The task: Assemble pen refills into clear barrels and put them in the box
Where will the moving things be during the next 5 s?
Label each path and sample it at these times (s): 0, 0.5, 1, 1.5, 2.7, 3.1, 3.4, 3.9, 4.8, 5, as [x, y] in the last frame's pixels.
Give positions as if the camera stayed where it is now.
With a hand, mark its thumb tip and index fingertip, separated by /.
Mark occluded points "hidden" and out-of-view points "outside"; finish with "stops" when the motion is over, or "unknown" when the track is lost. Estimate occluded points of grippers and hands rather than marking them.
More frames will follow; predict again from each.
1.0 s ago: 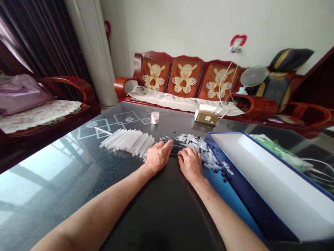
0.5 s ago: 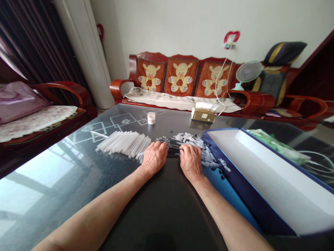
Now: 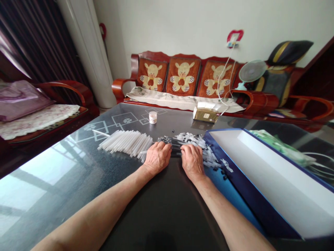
clear pen barrel: [143, 153] [143, 153] [144, 153] [149, 155] [148, 155] [147, 155] [148, 155] [149, 156] [151, 155] [151, 154]
left hand: [170, 149]/[170, 147] [174, 152]/[170, 153] [173, 151]/[172, 149] [171, 155]/[175, 149] [171, 154]/[175, 149] [171, 153]/[175, 149] [172, 153]/[175, 147] [175, 155]/[175, 153] [174, 156]/[175, 157] [174, 157]/[175, 158]
right hand: [183, 150]/[180, 150] [181, 151]/[179, 148] [184, 148]/[182, 146] [179, 152]/[176, 150] [200, 150]/[198, 147] [188, 159]/[188, 159] [187, 157]/[186, 157] [179, 155]/[178, 152] [179, 155]/[178, 154] [179, 152]/[179, 158]

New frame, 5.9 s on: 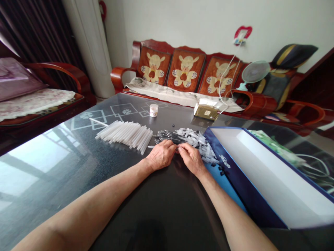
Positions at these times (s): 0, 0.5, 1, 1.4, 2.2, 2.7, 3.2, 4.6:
clear pen barrel: [151, 146] [153, 142] [170, 134] [167, 133] hidden hidden [182, 150] [178, 151]
translucent pen cap: hidden hidden hidden hidden [206, 158] [205, 158] [188, 151] [183, 151]
left hand: [175, 151]/[175, 152] [177, 149]/[177, 145] [175, 140]/[174, 136] [169, 140]/[171, 133] [178, 152]/[178, 147] [178, 153]/[178, 150] [179, 154]/[182, 148] [177, 154]/[174, 155]
right hand: [180, 148]/[178, 150] [180, 148]/[179, 149] [174, 150]/[171, 152] [173, 152]/[170, 154] [206, 159]/[205, 158] [205, 158]/[203, 157] [190, 150]/[191, 147] [184, 152]/[184, 150]

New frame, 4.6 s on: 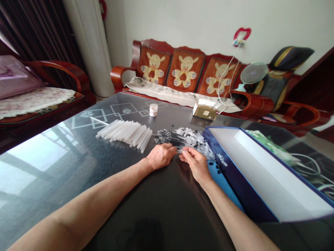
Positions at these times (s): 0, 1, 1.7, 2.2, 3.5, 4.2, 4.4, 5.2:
clear pen barrel: [177, 150] [179, 150] [208, 140] [229, 132] [244, 144] stops
clear pen barrel: hidden hidden hidden hidden hidden [146, 143] [143, 151] hidden
translucent pen cap: [182, 150] [183, 150] [202, 136] [213, 127] hidden hidden hidden hidden
left hand: [176, 152]/[173, 154] [174, 153]/[174, 154] [178, 153]/[178, 152] [174, 148]/[181, 139] [169, 144]/[172, 142] [147, 135]/[147, 137] [149, 139]/[149, 140] [150, 140]/[148, 140]
right hand: [183, 150]/[183, 149] [182, 151]/[183, 150] [180, 154]/[179, 150] [235, 138]/[232, 138] [179, 149]/[176, 148] [178, 151]/[176, 152] stops

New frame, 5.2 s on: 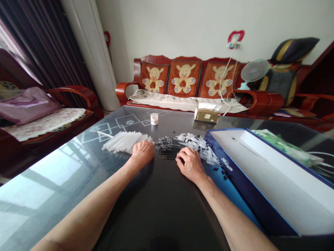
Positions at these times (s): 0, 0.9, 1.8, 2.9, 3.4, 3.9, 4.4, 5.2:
clear pen barrel: hidden [156, 140] hidden [178, 153] [153, 161] [155, 158] stops
left hand: [151, 149]/[149, 149] [157, 142]/[161, 139] [158, 142]/[164, 137] [172, 156]/[179, 150] [177, 154]/[179, 151] [178, 154]/[182, 149] [179, 156]/[183, 150] [177, 150]/[177, 149]
right hand: [178, 158]/[177, 160] [179, 156]/[178, 157] [187, 151]/[183, 146] [185, 151]/[182, 147] [185, 153]/[179, 146] [201, 151]/[196, 149] [218, 167]/[214, 170] [182, 149]/[180, 146]

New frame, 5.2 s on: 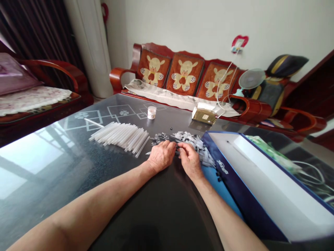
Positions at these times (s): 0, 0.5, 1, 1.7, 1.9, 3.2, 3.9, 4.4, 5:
clear pen barrel: [149, 153] [149, 152] [149, 151] [151, 145] [151, 146] [152, 146] [168, 139] [163, 139] [154, 139]
left hand: [175, 148]/[174, 147] [175, 149]/[174, 148] [174, 149]/[174, 148] [175, 148]/[174, 149] [175, 149]/[174, 150] [175, 150]/[175, 151] [168, 134]/[168, 141] [166, 132]/[167, 130] [178, 146]/[177, 145]
right hand: [180, 148]/[178, 144] [179, 148]/[177, 146] [178, 149]/[176, 146] [180, 145]/[177, 148] [181, 143]/[178, 151] [180, 145]/[178, 153] [185, 143]/[180, 149] [185, 142]/[177, 152] [206, 138]/[202, 137]

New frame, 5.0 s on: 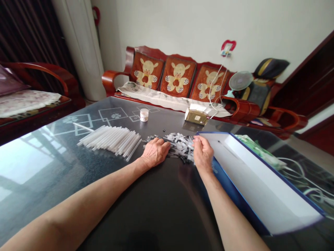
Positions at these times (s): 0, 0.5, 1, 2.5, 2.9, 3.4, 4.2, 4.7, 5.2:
clear pen barrel: [146, 142] [145, 141] [144, 141] [168, 142] [168, 143] [168, 143] [171, 143] [233, 146] [230, 147]
translucent pen cap: hidden hidden [185, 144] [173, 141] [173, 141] [172, 143] hidden hidden hidden
left hand: [170, 148]/[168, 147] [170, 148]/[168, 147] [170, 146]/[167, 146] [168, 145]/[167, 146] [168, 145]/[166, 148] [167, 146]/[165, 149] [170, 145]/[171, 139] [165, 144]/[170, 136] [160, 141]/[164, 136]
right hand: [196, 139]/[192, 137] [188, 150]/[185, 151] [185, 145]/[185, 145] [172, 141]/[173, 138] [173, 140]/[174, 138] [172, 141]/[174, 140] [175, 145]/[171, 144] [243, 151]/[241, 153] [236, 151]/[237, 152]

